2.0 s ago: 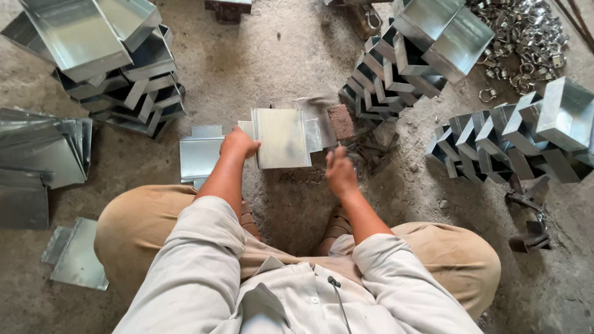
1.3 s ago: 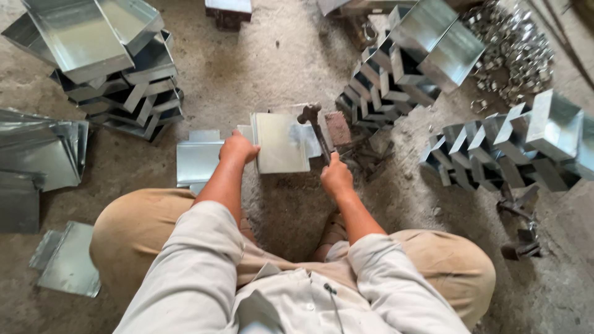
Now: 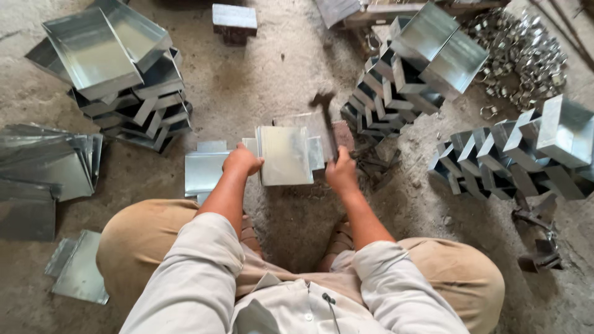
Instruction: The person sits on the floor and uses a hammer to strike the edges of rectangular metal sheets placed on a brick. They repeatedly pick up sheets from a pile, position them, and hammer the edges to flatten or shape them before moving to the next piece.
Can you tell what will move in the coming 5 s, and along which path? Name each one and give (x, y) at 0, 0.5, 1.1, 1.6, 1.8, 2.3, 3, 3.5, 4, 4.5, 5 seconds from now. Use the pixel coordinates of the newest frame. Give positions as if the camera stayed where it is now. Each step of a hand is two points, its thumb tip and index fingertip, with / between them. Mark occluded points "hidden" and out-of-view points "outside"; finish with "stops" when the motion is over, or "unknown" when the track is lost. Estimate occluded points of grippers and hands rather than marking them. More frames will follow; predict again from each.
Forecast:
hammer: (329, 122) (321, 128) (334, 129) (386, 119) (328, 133) (328, 133) (333, 121) (333, 131) (332, 138) (330, 143) (328, 147)
flat metal sheet with side tabs: (285, 155) (284, 157) (284, 147) (284, 145) (286, 141) (286, 140) (284, 144) (285, 141) stops
left hand: (263, 160)/(237, 145) (261, 160)/(233, 141) (264, 151)/(234, 134) (262, 138)/(255, 139) (262, 135)/(255, 136) (262, 134)/(256, 134) (259, 137)/(253, 138) (261, 132)/(255, 129) stops
right hand: (333, 155)/(338, 146) (330, 163)/(335, 154) (337, 166)/(342, 160) (366, 138)/(362, 138) (335, 148)/(341, 148) (333, 148)/(341, 144) (333, 147)/(341, 144) (335, 153)/(342, 152) (335, 157)/(343, 156) (335, 163)/(342, 161) (334, 165)/(340, 162)

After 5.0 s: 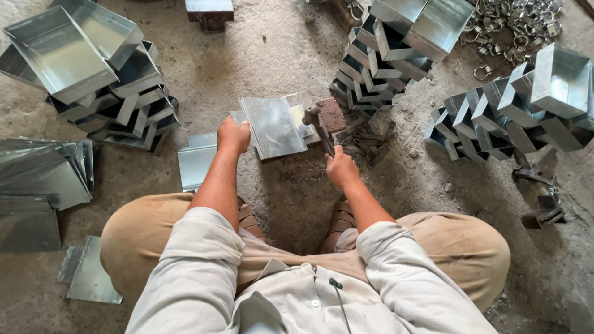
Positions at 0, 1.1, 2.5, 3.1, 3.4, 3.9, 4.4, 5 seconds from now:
hammer: (321, 131) (325, 128) (390, 124) (517, 201) (367, 142) (390, 145) (421, 130) (424, 147)
flat metal sheet with side tabs: (274, 127) (270, 126) (287, 135) (260, 119) (265, 120) (265, 120) (268, 122) (270, 128)
left hand: (247, 122)/(241, 121) (243, 120)/(236, 119) (265, 145)/(242, 137) (247, 134)/(233, 143) (250, 134)/(228, 142) (250, 135)/(226, 140) (253, 136)/(233, 142) (253, 140)/(225, 144)
right hand: (329, 149)/(335, 145) (334, 149)/(341, 148) (371, 119)/(368, 132) (551, 213)/(512, 195) (345, 140)/(340, 136) (356, 129)/(352, 130) (372, 117)/(371, 123) (371, 123)/(365, 132)

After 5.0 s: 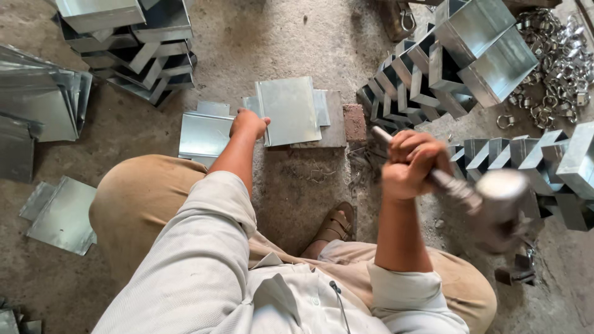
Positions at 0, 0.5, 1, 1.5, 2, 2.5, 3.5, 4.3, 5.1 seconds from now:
hammer: (453, 186) (456, 123) (390, 107) (356, 119) (330, 141) (369, 141) (456, 159) (341, 127) (399, 91)
flat metal sheet with side tabs: (289, 111) (288, 108) (292, 116) (293, 111) (292, 116) (292, 118) (293, 121) (296, 120) (295, 130)
left hand: (269, 118)/(237, 112) (268, 119)/(235, 105) (270, 122)/(237, 106) (270, 126)/(240, 94) (268, 129)/(259, 96) (267, 131)/(262, 98) (269, 130)/(262, 98) (273, 135)/(268, 101) (270, 141)/(266, 106)
right hand: (408, 145)/(399, 151) (401, 126)/(409, 122) (374, 131)/(372, 133) (353, 143)/(357, 139) (343, 149)/(345, 145) (355, 148)/(356, 145) (413, 133)/(420, 137) (348, 153)/(352, 144) (380, 121)/(381, 123)

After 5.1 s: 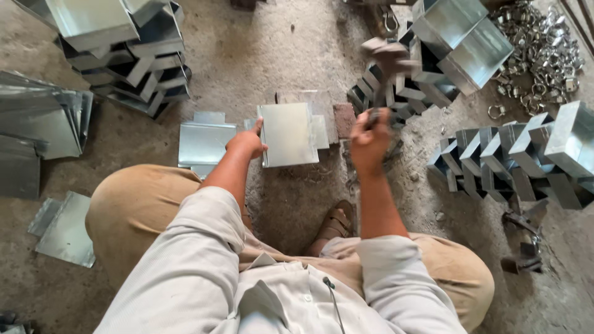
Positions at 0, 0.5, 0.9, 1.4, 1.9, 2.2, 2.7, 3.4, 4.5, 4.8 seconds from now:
hammer: (381, 85) (345, 104) (349, 120) (377, 120) (372, 100) (332, 105) (320, 106) (331, 137) (394, 125) (378, 123)
flat metal sheet with side tabs: (289, 135) (287, 134) (287, 133) (288, 135) (286, 138) (286, 138) (283, 137) (270, 114) (282, 115) (284, 123)
left hand: (265, 147)/(259, 114) (265, 149)/(259, 114) (265, 149)/(259, 114) (264, 151)/(258, 117) (264, 153)/(259, 118) (264, 153)/(256, 118) (262, 155)/(254, 120) (239, 99)/(238, 100) (271, 112)/(241, 83) (263, 121)/(243, 117)
right hand: (366, 116)/(368, 118) (342, 130)/(348, 126) (345, 135)/(349, 131) (351, 123)/(363, 119) (343, 119)/(354, 117) (329, 131)/(337, 122) (323, 136)/(330, 128) (323, 145)/(325, 153) (391, 136)/(378, 146) (380, 131)/(365, 144)

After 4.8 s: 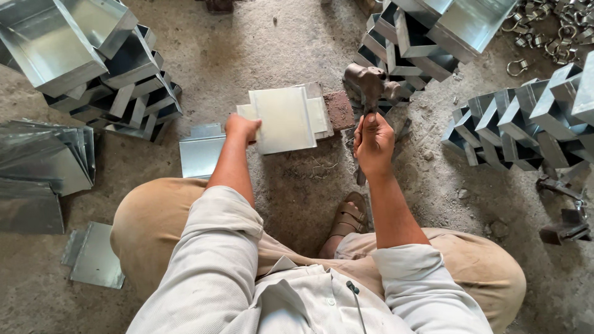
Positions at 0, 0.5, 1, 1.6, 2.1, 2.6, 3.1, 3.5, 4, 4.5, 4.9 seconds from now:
hammer: (370, 107) (427, 156) (414, 92) (444, 99) (374, 82) (326, 103) (322, 132) (406, 129) (443, 82) (367, 82) (325, 130)
flat metal sheet with side tabs: (282, 120) (267, 109) (270, 110) (267, 108) (270, 113) (268, 107) (271, 116) (275, 112) (275, 115) (277, 117) (278, 120)
left hand: (260, 121)/(241, 120) (247, 119)/(226, 122) (249, 120)/(226, 120) (247, 119)/(227, 118) (248, 122)/(227, 121) (250, 124)/(228, 123) (252, 124)/(229, 123) (255, 123)/(232, 124) (255, 129)/(219, 108) (257, 134)/(231, 104) (258, 135)/(238, 107)
right hand: (373, 116)/(362, 131) (411, 165)/(392, 132) (397, 121)/(382, 116) (408, 124)/(395, 116) (365, 113)/(361, 121) (331, 123)/(336, 132) (328, 135)/(334, 141) (382, 138)/(370, 123) (397, 106)/(390, 107) (360, 109)/(360, 117) (322, 137)/(331, 143)

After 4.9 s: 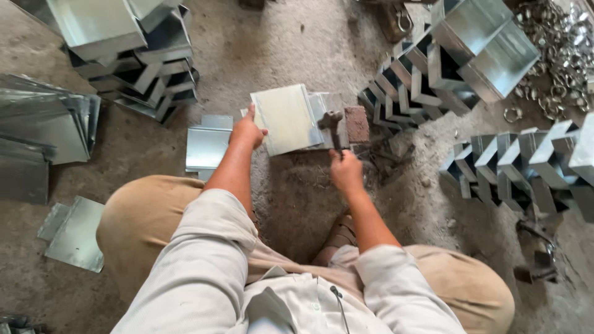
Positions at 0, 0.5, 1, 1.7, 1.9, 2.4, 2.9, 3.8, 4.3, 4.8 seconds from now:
hammer: (335, 136) (350, 134) (444, 166) (342, 128) (344, 105) (332, 131) (353, 131) (396, 83) (341, 116) (330, 130)
flat metal sheet with side tabs: (287, 119) (288, 117) (291, 118) (291, 118) (293, 119) (293, 124) (294, 124) (297, 131) stops
left hand: (265, 131)/(249, 99) (264, 130)/(252, 100) (266, 131)/(255, 100) (267, 134)/(257, 102) (268, 137)/(259, 104) (268, 136)/(260, 102) (268, 137)/(261, 103) (271, 141)/(265, 104) stops
right hand: (331, 143)/(338, 149) (332, 146)/(337, 148) (395, 145)/(393, 140) (335, 140)/(339, 148) (343, 130)/(344, 135) (335, 151)/(338, 149) (333, 144)/(341, 143) (377, 120)/(375, 124) (342, 142)/(347, 144) (337, 146)/(344, 142)

